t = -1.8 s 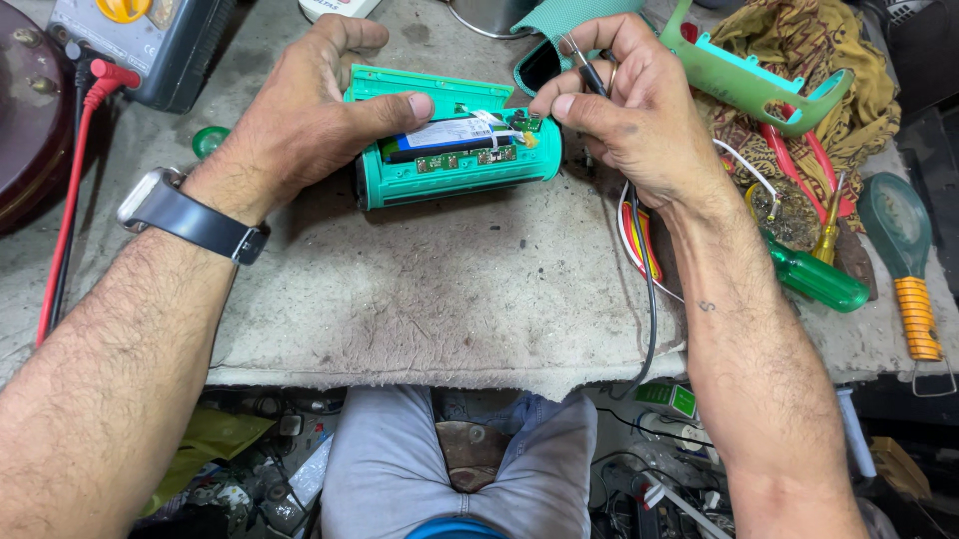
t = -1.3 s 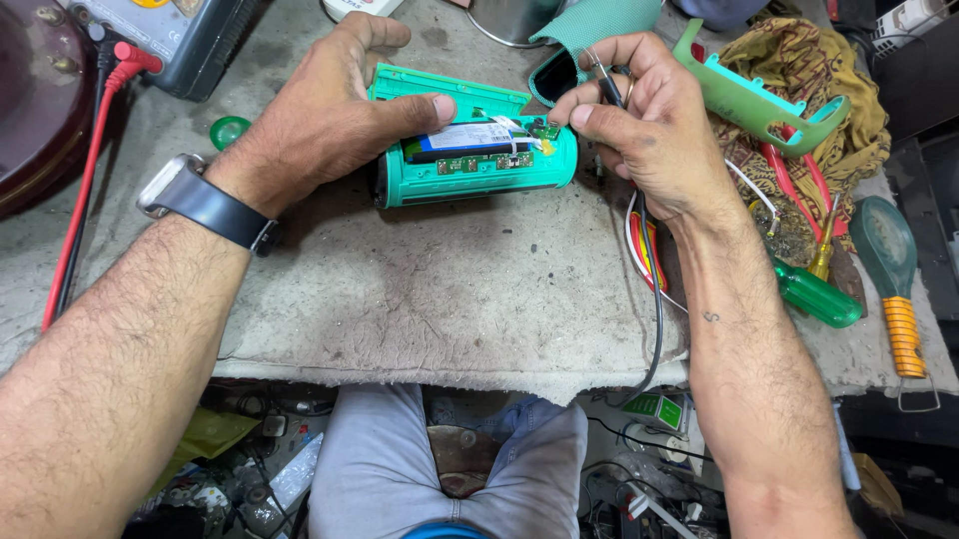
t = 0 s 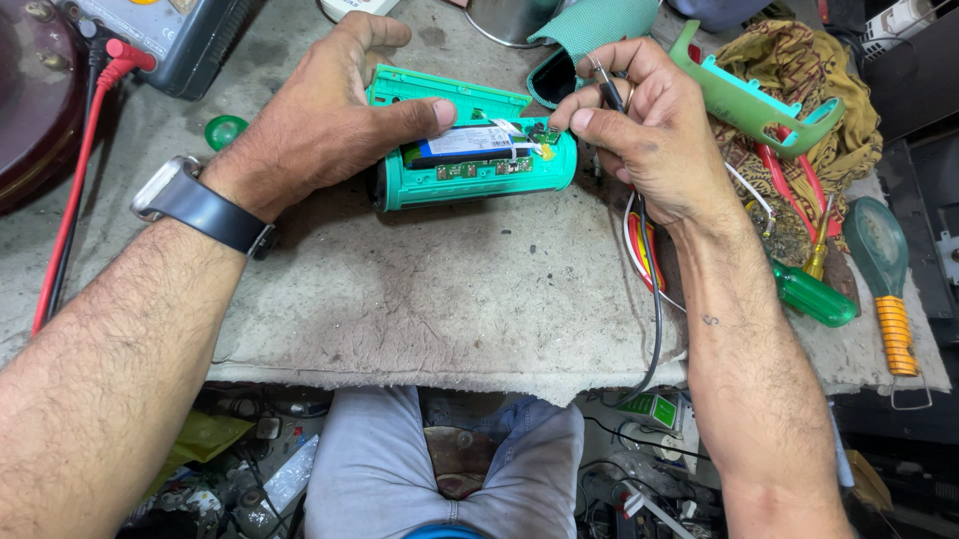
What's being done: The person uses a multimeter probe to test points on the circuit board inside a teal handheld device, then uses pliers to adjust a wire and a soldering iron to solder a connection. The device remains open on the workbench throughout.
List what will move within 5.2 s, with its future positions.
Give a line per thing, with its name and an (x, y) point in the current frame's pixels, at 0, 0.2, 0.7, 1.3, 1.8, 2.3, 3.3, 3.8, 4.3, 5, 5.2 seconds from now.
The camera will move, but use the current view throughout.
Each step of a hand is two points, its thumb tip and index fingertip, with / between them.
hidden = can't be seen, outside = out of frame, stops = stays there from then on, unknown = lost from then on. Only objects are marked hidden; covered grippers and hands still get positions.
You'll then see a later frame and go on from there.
teal cylindrical device with open casing: (472, 144) (473, 144) (479, 178) (514, 217) (508, 213) (505, 216) stops
black probe cable with metal tips: (644, 228) (645, 227) (648, 192) (640, 291) (624, 295) (626, 295) (634, 289) (641, 353) (785, 329) (698, 284) (711, 279)
left hand: (445, 121)/(397, 31) (443, 125)/(396, 31) (466, 188)/(451, 101) (470, 266)/(470, 203) (474, 254)/(461, 180) (473, 256)/(465, 166) (478, 260)/(460, 174) (481, 255)/(463, 164) (472, 281)/(461, 170) (474, 263)/(448, 142) (470, 269)/(437, 165)
right hand: (576, 116)/(588, 64) (576, 117)/(587, 66) (588, 180)/(596, 154) (651, 294)/(633, 263) (618, 311)/(635, 284) (618, 308)/(645, 293) (629, 299)/(649, 266) (668, 336)/(658, 304) (735, 286)/(728, 258) (610, 244)/(624, 231) (616, 240)/(624, 221)

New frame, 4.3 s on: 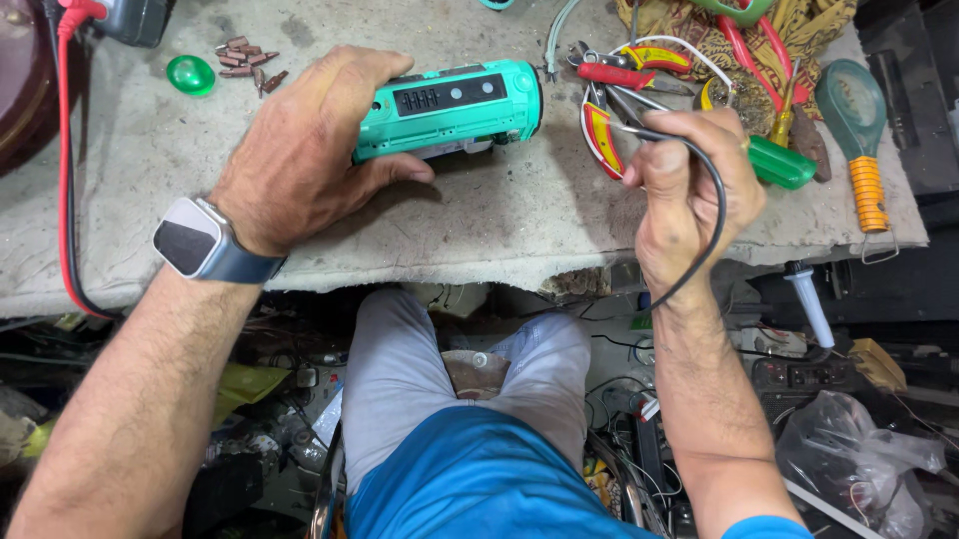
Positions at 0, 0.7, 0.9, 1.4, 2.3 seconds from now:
black probe cable with metal tips: (718, 180) (644, 156) (653, 147) (629, 179) (596, 198)
left hand: (428, 179)/(396, 68) (426, 160)/(375, 39) (426, 168)/(373, 66) (399, 132)/(362, 69) (407, 141)/(377, 99)
right hand: (667, 145)/(665, 122) (557, 130)/(571, 116) (559, 123)/(568, 105) (554, 155)/(579, 133) (533, 172)/(546, 160)

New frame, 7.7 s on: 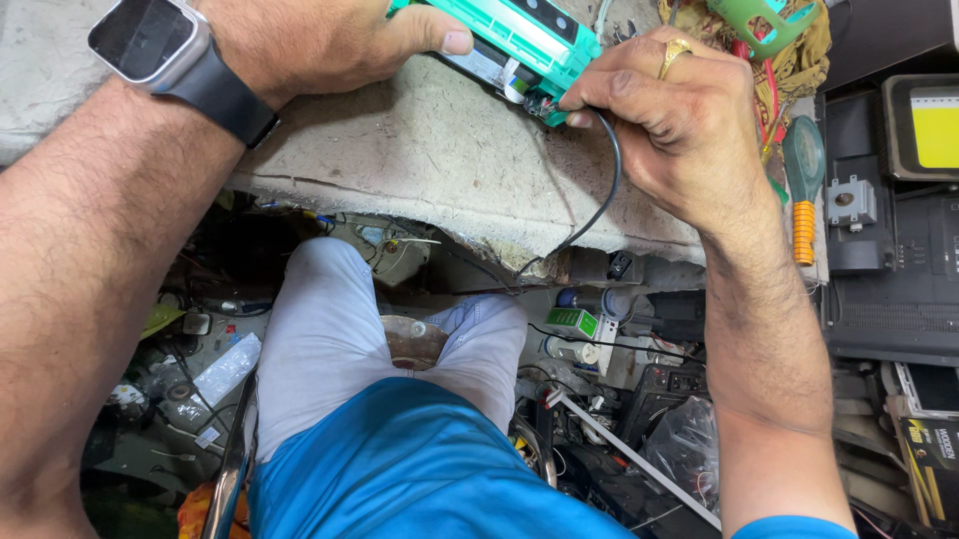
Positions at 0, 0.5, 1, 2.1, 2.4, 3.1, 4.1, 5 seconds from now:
black probe cable with metal tips: (617, 157) (603, 176) (598, 178) (595, 175) (595, 174) (601, 168) (604, 158) (604, 157)
right hand: (596, 106)/(578, 106) (590, 124)/(572, 112) (595, 135)/(570, 113) (596, 127)/(574, 110) (595, 128)/(573, 109) (601, 121)/(577, 101) (599, 110)/(579, 89) (595, 107)/(580, 88)

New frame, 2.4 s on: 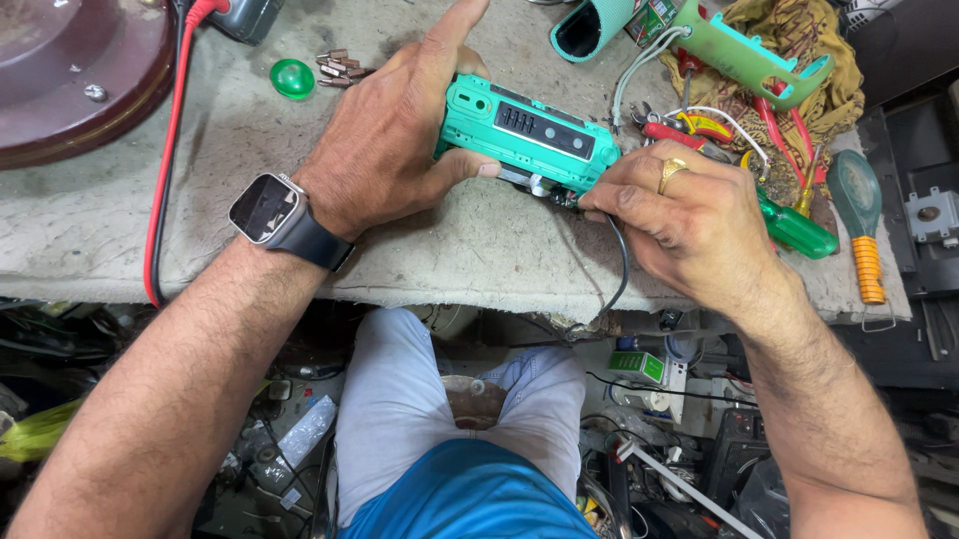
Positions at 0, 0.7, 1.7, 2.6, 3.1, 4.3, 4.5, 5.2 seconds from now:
black probe cable with metal tips: (623, 252) (628, 246) (629, 237) stops
left hand: (490, 180)/outside (492, 173)/(488, 73) (497, 167)/(491, 68) stops
right hand: (619, 210)/(596, 201) (623, 204)/(598, 194) (620, 195)/(599, 184) (616, 193)/(599, 183) stops

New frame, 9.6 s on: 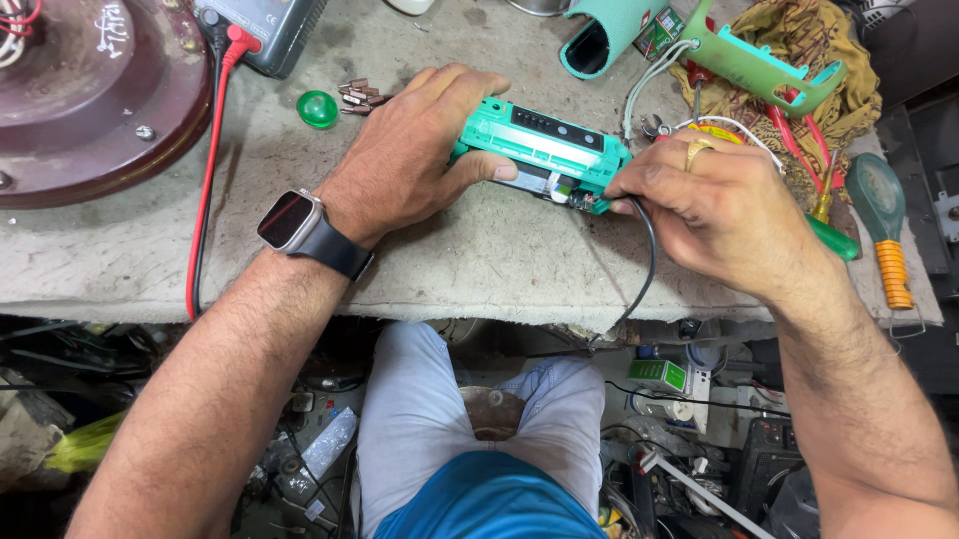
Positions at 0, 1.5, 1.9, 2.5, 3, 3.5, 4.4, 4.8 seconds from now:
black probe cable with metal tips: (653, 241) (751, 314) (777, 294) (662, 249) (657, 250) stops
left hand: (513, 180)/(502, 83) (512, 179)/(499, 85) (504, 174)/(493, 89) (507, 178)/(486, 131) (504, 176)/(484, 135) (502, 176)/(484, 134) (497, 176)/(478, 120) (500, 176)/(483, 131)
right hand: (636, 202)/(619, 185) (716, 282)/(747, 275) (728, 263)/(761, 251) (621, 222)/(636, 204) (618, 217)/(631, 205) (618, 215)/(626, 205) (629, 211)/(620, 201) (628, 212)/(618, 201)

